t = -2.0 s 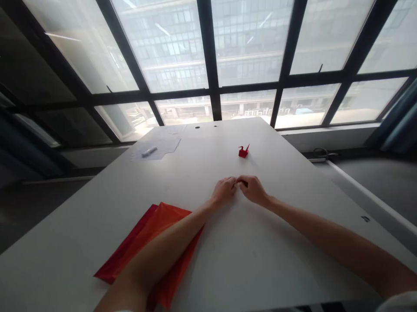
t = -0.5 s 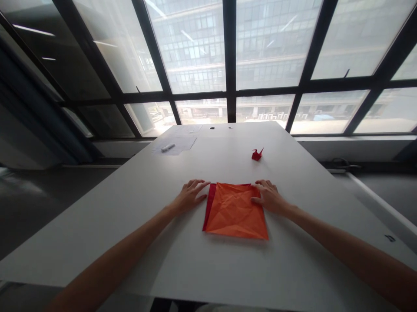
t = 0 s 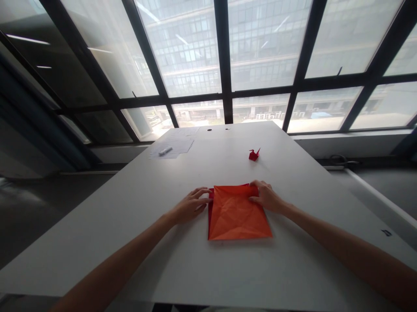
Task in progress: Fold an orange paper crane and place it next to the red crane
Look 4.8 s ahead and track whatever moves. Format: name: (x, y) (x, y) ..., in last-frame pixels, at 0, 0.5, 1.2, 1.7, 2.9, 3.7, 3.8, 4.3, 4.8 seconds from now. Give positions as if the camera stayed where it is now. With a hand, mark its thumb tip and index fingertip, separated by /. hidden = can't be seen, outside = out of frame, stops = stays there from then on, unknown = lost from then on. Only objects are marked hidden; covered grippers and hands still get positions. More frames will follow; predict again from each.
orange origami paper: (238, 211) (246, 200) (247, 196) (246, 196) (245, 192) (250, 192) stops
red paper sheet: (211, 207) (188, 218) (213, 198) (171, 227) stops
left hand: (206, 204)/(216, 201) (175, 196)/(176, 201) (222, 188)/(225, 179) (225, 173)/(227, 174) (242, 198)/(245, 182) (240, 195)/(242, 181) (240, 195)/(242, 181) (239, 191)/(241, 187) (238, 190)/(242, 190)
right hand: (251, 197)/(249, 188) (263, 185)/(257, 178) (265, 183)/(259, 172) (264, 184)/(259, 179) (253, 193)/(249, 182) (260, 195)/(256, 179) (260, 194)/(256, 179) (264, 189)/(260, 185) (264, 188)/(261, 183)

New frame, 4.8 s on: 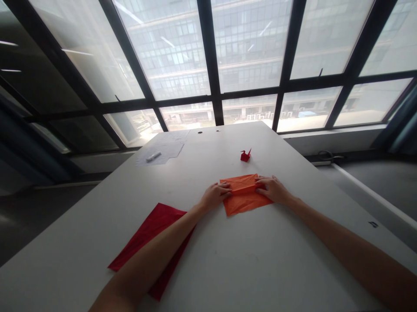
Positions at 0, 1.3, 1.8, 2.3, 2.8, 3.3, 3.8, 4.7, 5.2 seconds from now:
orange origami paper: (244, 193) (247, 200) (244, 198) (245, 197) (245, 197) (245, 204) (246, 207) (241, 199) (240, 197)
left hand: (232, 193)/(235, 193) (235, 199)/(241, 195) (237, 202)/(239, 185) (235, 197)/(238, 193) (234, 195)/(236, 198) (233, 194)/(236, 191) (234, 199)/(242, 194) (231, 193)/(232, 194) (228, 190)/(229, 191)
right hand: (257, 189)/(254, 184) (254, 189)/(255, 190) (250, 199)/(247, 190) (253, 192)/(250, 193) (258, 187)/(255, 191) (255, 191)/(252, 193) (258, 184)/(255, 184) (248, 201)/(245, 195) (249, 197)/(246, 188)

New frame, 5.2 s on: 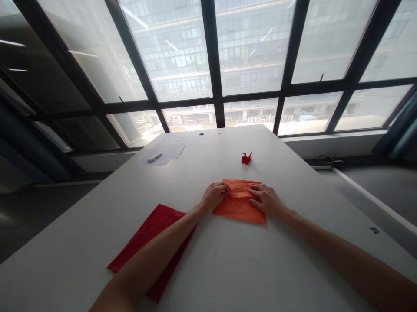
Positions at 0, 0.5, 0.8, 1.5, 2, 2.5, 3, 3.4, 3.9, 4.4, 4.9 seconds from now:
orange origami paper: (240, 199) (243, 196) (243, 198) (245, 186) (244, 188) (243, 190) (241, 191) (243, 192) (247, 189) (246, 183) (249, 183)
left hand: (228, 192)/(230, 193) (227, 192)/(231, 192) (229, 190)/(233, 191) (230, 188)/(229, 187) (230, 186)/(225, 185) (230, 187)/(232, 187) (237, 194)/(232, 192) (232, 190)/(230, 189) (233, 192)/(231, 192) (228, 188)/(230, 184) (233, 189)/(234, 188)
right hand: (250, 200)/(247, 191) (254, 191)/(250, 195) (254, 188)/(252, 189) (262, 179)/(264, 171) (257, 182)/(259, 183) (253, 187)/(257, 186) (250, 192)/(253, 192) (263, 182)/(250, 186) (255, 188)/(253, 181) (257, 183)/(258, 179) (255, 185)/(256, 180)

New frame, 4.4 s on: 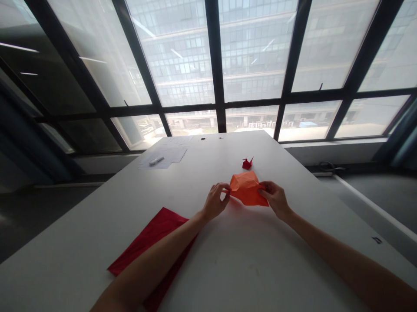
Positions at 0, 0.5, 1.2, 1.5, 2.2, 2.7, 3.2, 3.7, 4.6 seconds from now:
orange origami paper: (248, 188) (250, 189) (246, 186) (246, 188) (243, 195) (238, 198) (242, 202) (243, 214) (246, 197)
left hand: (229, 193)/(231, 189) (234, 194)/(235, 193) (234, 196)/(235, 196) (235, 197)/(235, 196) (232, 192)/(231, 191) (232, 189)/(232, 183) (241, 195)/(242, 191) (241, 197)/(243, 202) (242, 198)/(244, 200)
right hand: (258, 189)/(260, 184) (256, 190)/(257, 186) (259, 190)/(258, 188) (256, 192)/(254, 186) (257, 186)/(256, 178) (244, 203)/(244, 192) (249, 195)/(246, 189) (246, 199)/(246, 203) (254, 189)/(255, 196)

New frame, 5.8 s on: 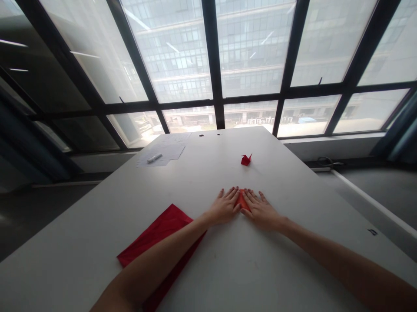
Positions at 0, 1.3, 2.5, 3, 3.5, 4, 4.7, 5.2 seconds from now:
left hand: (242, 205)/(243, 191) (242, 208)/(243, 191) (240, 211)/(249, 201) (239, 203)/(246, 199) (237, 202)/(246, 197) (234, 195)/(241, 195) (240, 209)/(241, 204) (239, 203)/(241, 207)
right hand: (242, 210)/(241, 194) (250, 194)/(245, 182) (256, 197)/(249, 184) (254, 198)/(245, 190) (251, 202)/(242, 197) (250, 202)/(245, 197) (248, 208)/(246, 206) (249, 202)/(249, 206)

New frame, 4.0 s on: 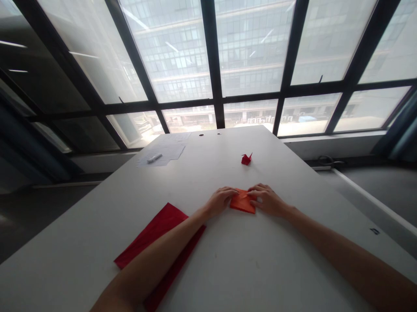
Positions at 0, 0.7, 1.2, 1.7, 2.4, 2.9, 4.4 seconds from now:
orange origami paper: (243, 200) (244, 199) (245, 199) (244, 200) (245, 199) (244, 194) (239, 189)
left hand: (234, 195)/(241, 195) (241, 208)/(241, 204) (240, 202)/(241, 206) (240, 201)/(245, 197) (240, 204)/(246, 202) (241, 204)/(245, 191) (239, 202)/(241, 189)
right hand: (251, 201)/(245, 197) (248, 207)/(246, 206) (250, 202)/(249, 205) (250, 198)/(249, 200) (255, 199)/(250, 201) (247, 205)/(241, 201) (249, 201)/(241, 199)

